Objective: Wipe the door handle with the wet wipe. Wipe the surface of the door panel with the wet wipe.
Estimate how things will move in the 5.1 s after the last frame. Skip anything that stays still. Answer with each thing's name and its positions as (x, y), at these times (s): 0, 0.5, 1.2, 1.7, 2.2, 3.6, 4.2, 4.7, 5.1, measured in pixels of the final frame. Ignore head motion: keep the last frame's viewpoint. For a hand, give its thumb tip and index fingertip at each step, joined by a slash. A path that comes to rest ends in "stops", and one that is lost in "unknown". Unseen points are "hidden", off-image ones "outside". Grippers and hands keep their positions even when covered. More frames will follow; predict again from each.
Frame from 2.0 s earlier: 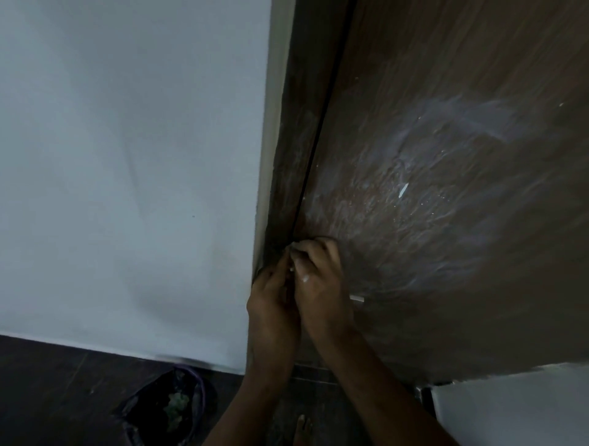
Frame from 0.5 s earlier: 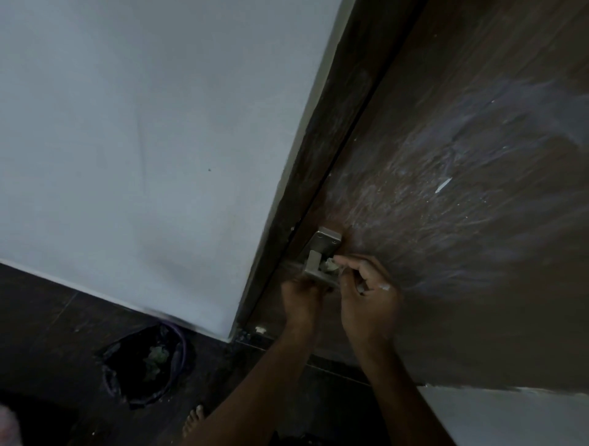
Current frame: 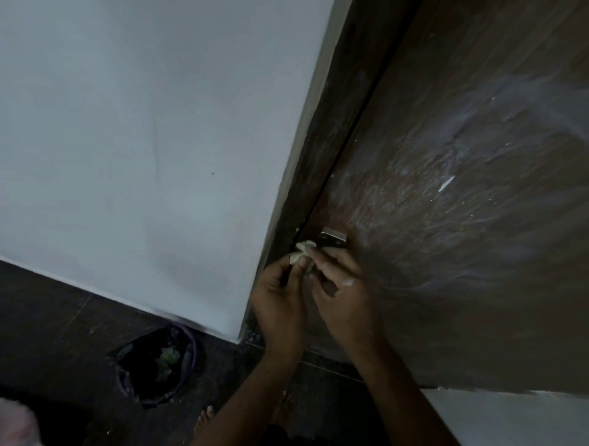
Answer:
crumpled pale green wet wipe: (303, 251) (309, 203) (314, 145) (353, 56) hidden (340, 200) (335, 190) (383, 130) (402, 123)
left hand: (304, 261)/(307, 251) (296, 266)/(304, 255) (289, 274)/(300, 265) (289, 265)/(298, 254) (283, 286)/(299, 288) (304, 261)/(318, 219) (304, 251)/(317, 205) (316, 246)/(328, 184) (331, 234)/(344, 171)
right hand: (313, 271)/(308, 242) (322, 202)/(318, 190) (333, 142)/(321, 149) (395, 38)/(375, 52) (282, 256)/(278, 246) (356, 201)/(354, 191) (345, 204)/(348, 186) (397, 151)/(398, 135) (417, 146)/(422, 128)

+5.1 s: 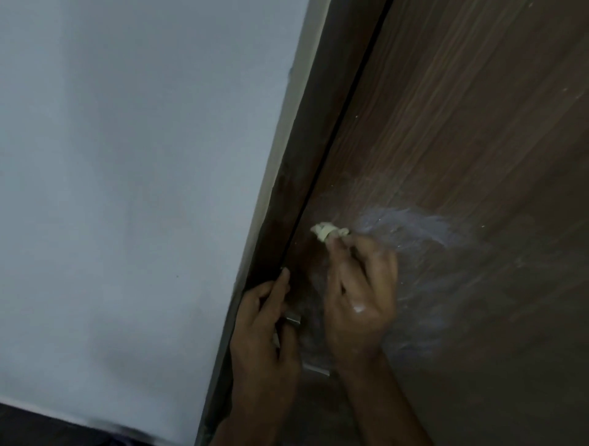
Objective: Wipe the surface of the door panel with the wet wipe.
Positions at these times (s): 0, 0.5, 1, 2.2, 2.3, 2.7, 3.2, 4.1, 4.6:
crumpled pale green wet wipe: (327, 232) (356, 221) (321, 258) (412, 258) (353, 269) (391, 234) (333, 211) (405, 249) (416, 274)
left hand: (280, 321)/(287, 268) (300, 303)/(308, 251) (298, 305)/(308, 258) (311, 309)/(330, 266) (321, 305)/(339, 267) (316, 292)/(331, 251) (311, 291)/(323, 242) (344, 295)/(363, 255) (329, 302)/(345, 266)
right hand: (339, 248)/(341, 235) (362, 239)/(366, 227) (326, 275)/(332, 261) (413, 276)/(414, 266) (358, 284)/(362, 268) (390, 252)/(397, 238) (338, 225)/(340, 211) (411, 268)/(412, 260) (419, 292)/(419, 282)

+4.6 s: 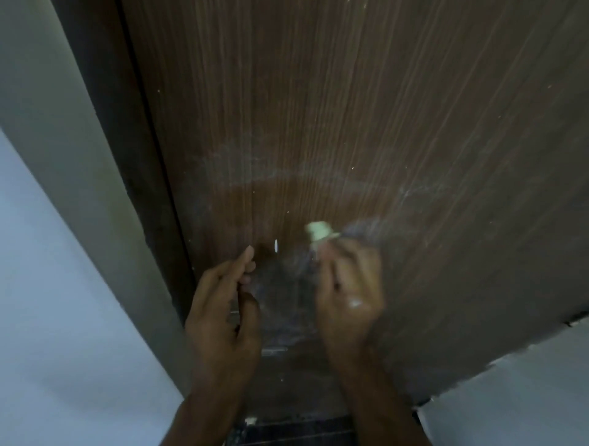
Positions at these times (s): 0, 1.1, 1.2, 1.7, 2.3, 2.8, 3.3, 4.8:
crumpled pale green wet wipe: (320, 233) (227, 295) (233, 293) (265, 280) (383, 218) (393, 211) (291, 271) (313, 283)
left hand: (241, 289)/(245, 248) (212, 327)/(209, 287) (216, 327)/(213, 287) (242, 306)/(253, 274) (276, 298)/(289, 265) (273, 297)/(286, 262) (228, 319)/(237, 286) (264, 323)/(278, 296)
right hand: (326, 250)/(326, 240) (241, 309)/(235, 298) (237, 319)/(233, 306) (270, 294)/(268, 282) (386, 234)/(387, 227) (396, 231)/(393, 222) (300, 285)/(299, 275) (325, 288)/(320, 279)

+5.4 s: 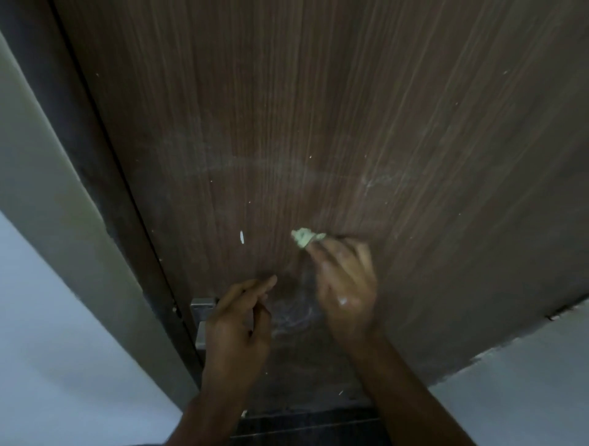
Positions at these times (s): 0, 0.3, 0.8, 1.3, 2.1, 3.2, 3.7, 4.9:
crumpled pale green wet wipe: (306, 237) (301, 243) (339, 218) (343, 239) (359, 243) (347, 291) (318, 314) (295, 290)
left hand: (259, 303)/(274, 277) (265, 297)/(280, 267) (270, 295)/(287, 269) (283, 298)/(297, 271) (286, 304)/(302, 279) (312, 315)/(327, 293) (284, 331)/(301, 310) (252, 347)/(273, 324)
right hand: (318, 248)/(312, 239) (322, 248)/(314, 240) (357, 227)/(345, 220) (357, 249)/(347, 244) (369, 253)/(364, 246) (356, 299)/(354, 293) (321, 320)/(321, 317) (298, 298)/(296, 299)

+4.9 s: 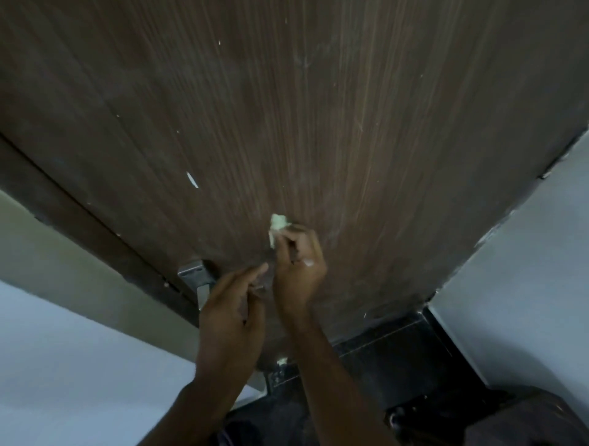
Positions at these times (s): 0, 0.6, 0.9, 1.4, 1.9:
crumpled pale green wet wipe: (278, 226) (275, 243) (272, 249) (246, 255) (237, 270)
left hand: (251, 291)/(264, 264) (239, 294)/(252, 270) (232, 294)/(243, 269) (219, 322)/(231, 299) (212, 331)/(220, 308)
right hand: (283, 232)/(282, 234) (273, 246)/(278, 247) (269, 248)/(273, 252) (242, 258)/(249, 261) (234, 275)/(231, 282)

